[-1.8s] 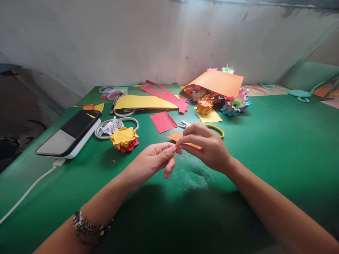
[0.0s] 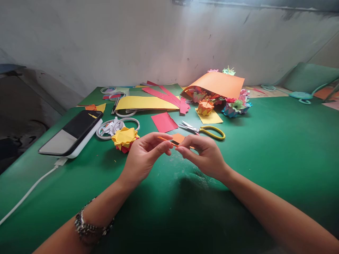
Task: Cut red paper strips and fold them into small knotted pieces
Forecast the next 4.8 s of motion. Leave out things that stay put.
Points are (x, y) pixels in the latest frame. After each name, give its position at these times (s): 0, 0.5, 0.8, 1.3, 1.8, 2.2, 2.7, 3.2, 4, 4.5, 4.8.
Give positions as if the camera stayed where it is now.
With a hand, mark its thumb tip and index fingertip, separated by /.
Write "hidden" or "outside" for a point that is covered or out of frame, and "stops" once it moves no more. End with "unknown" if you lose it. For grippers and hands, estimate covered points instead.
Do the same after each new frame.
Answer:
scissors with red and yellow handles: (206, 131) (206, 131) (201, 137) (206, 127) (205, 123) (181, 135) (179, 138) (175, 140) (171, 143) (172, 142) (188, 129)
thin folded orange paper strip: (171, 143) (167, 142) (161, 139) (163, 135) (160, 118) (164, 124) (160, 123) (159, 129) (156, 130) (160, 132) (161, 123)
left hand: (174, 142)/(173, 141) (156, 130)/(163, 136) (155, 126)/(157, 132) (153, 129)/(150, 130) (151, 127)/(151, 124) (161, 130)/(158, 126) (170, 136)/(164, 137) (173, 140)/(166, 145) (173, 143)/(169, 145) (170, 138)/(164, 144) (165, 133)/(169, 137)
right hand: (176, 150)/(179, 156) (206, 135)/(205, 130) (201, 141)/(212, 140) (209, 132)/(217, 131) (198, 127)/(204, 133) (181, 143)/(191, 136) (182, 144)/(188, 137) (179, 148)/(187, 141) (180, 146)/(189, 146) (181, 144)/(190, 146) (186, 135)/(196, 137)

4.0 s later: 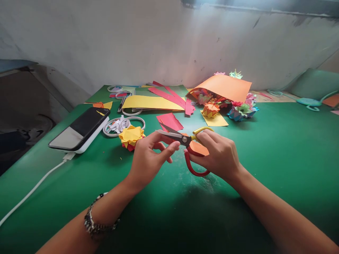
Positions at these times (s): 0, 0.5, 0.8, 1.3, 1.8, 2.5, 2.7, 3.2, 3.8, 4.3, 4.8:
scissors with red and yellow handles: (190, 143) (190, 141) (204, 130) (204, 131) (202, 135) (205, 130) (203, 136) (195, 151) (194, 155) (198, 146) (209, 132)
thin folded orange paper strip: (165, 130) (168, 132) (169, 123) (186, 150) (180, 138) (168, 129) (164, 124) (166, 122) (174, 129) (172, 133) (161, 136)
left hand: (181, 143)/(177, 145) (178, 139)/(172, 144) (173, 133)/(176, 137) (184, 152)/(185, 157) (186, 141)/(188, 148) (172, 132)/(173, 137) (169, 128)/(170, 136) (168, 127)/(171, 145) (175, 132)/(170, 154) (175, 132)/(169, 152) (163, 128)/(159, 148)
right hand: (186, 147)/(196, 148) (188, 145)/(197, 147) (193, 136)/(203, 139) (189, 142)/(196, 142) (185, 142)/(189, 146) (201, 134)/(189, 138) (206, 146)/(188, 145) (192, 171)/(189, 161) (190, 172)/(195, 166) (188, 154)/(203, 158) (209, 134)/(217, 141)

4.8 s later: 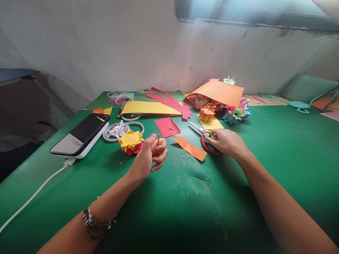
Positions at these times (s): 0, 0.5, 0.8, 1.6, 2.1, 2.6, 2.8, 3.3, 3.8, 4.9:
scissors with red and yellow handles: (205, 135) (212, 137) (212, 137) (212, 137) (212, 137) (204, 137) (207, 126) (185, 141) (189, 141) (189, 144)
thin folded orange paper strip: (158, 140) (179, 153) (175, 155) (179, 151) (175, 137) (163, 129) (162, 128) (167, 128) (166, 131) (163, 134)
left hand: (160, 133)/(157, 151) (179, 156)/(171, 167) (177, 146)/(179, 163) (179, 152)/(180, 165) (176, 147)/(180, 160) (164, 137)/(166, 150) (163, 135)/(164, 149) (167, 138)/(161, 155) (165, 141)/(157, 157) (165, 139)/(154, 156)
right hand: (205, 137)/(213, 144) (183, 155)/(176, 148) (185, 151)/(181, 153) (185, 151)/(179, 152) (202, 137)/(200, 131) (210, 143)/(214, 145) (207, 133)/(214, 134) (179, 151)/(186, 142) (180, 157)/(190, 139) (184, 150)/(196, 148)

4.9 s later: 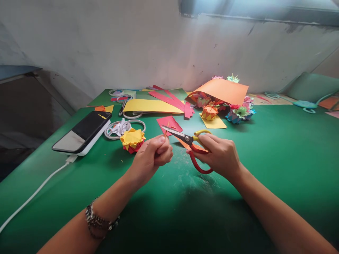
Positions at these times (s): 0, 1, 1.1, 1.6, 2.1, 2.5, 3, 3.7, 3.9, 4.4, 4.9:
scissors with red and yellow handles: (193, 143) (208, 135) (203, 139) (199, 143) (200, 140) (191, 150) (188, 151) (188, 152) (188, 152) (191, 152) (191, 154)
thin folded orange paper strip: (166, 133) (182, 145) (182, 147) (184, 151) (161, 136) (158, 136) (162, 139) stops
left hand: (168, 138)/(156, 155) (183, 144)/(179, 142) (184, 147)/(181, 144) (188, 153)/(186, 154) (157, 129)/(153, 131) (152, 130)/(150, 132) (156, 133)/(155, 136) (158, 136)/(158, 139) (158, 136)/(158, 138) (157, 136)/(157, 138) (156, 135)/(155, 136)
right hand: (187, 149)/(199, 148) (183, 151)/(188, 146) (180, 159)/(187, 153) (178, 166)/(186, 157) (188, 153)/(199, 146) (183, 169)/(194, 153) (183, 167)/(199, 160) (183, 169)/(201, 162) (184, 169)/(202, 161) (186, 163)/(205, 161) (184, 179)/(193, 160)

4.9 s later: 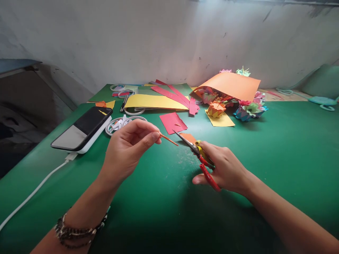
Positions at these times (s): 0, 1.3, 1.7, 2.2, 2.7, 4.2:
scissors with red and yellow handles: (201, 157) (197, 157) (197, 157) (205, 151) (200, 154) (213, 155)
right hand: (190, 184)/(199, 161) (189, 171)/(207, 165) (190, 169)/(207, 164) (196, 156)/(215, 161) (190, 178)/(200, 154) (199, 159)/(218, 165)

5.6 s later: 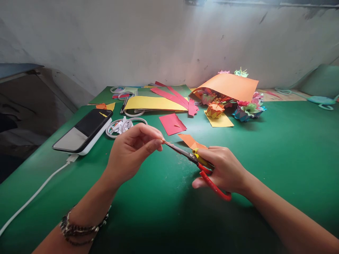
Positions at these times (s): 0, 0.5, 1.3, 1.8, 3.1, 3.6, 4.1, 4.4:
scissors with red and yellow handles: (198, 164) (199, 163) (198, 142) (190, 145) (119, 78) (114, 93) (111, 103) hidden
thin folded orange paper strip: (167, 144) (170, 145) (179, 162) stops
left hand: (166, 140)/(162, 143) (162, 138)/(159, 142) (173, 139)/(172, 133) (168, 126)/(161, 131) (133, 101)/(110, 65) unknown
right hand: (191, 189)/(210, 169) (190, 177)/(214, 168) (187, 152)/(195, 140) (188, 152)/(197, 140) (188, 121)/(181, 121) (194, 134)/(189, 135) stops

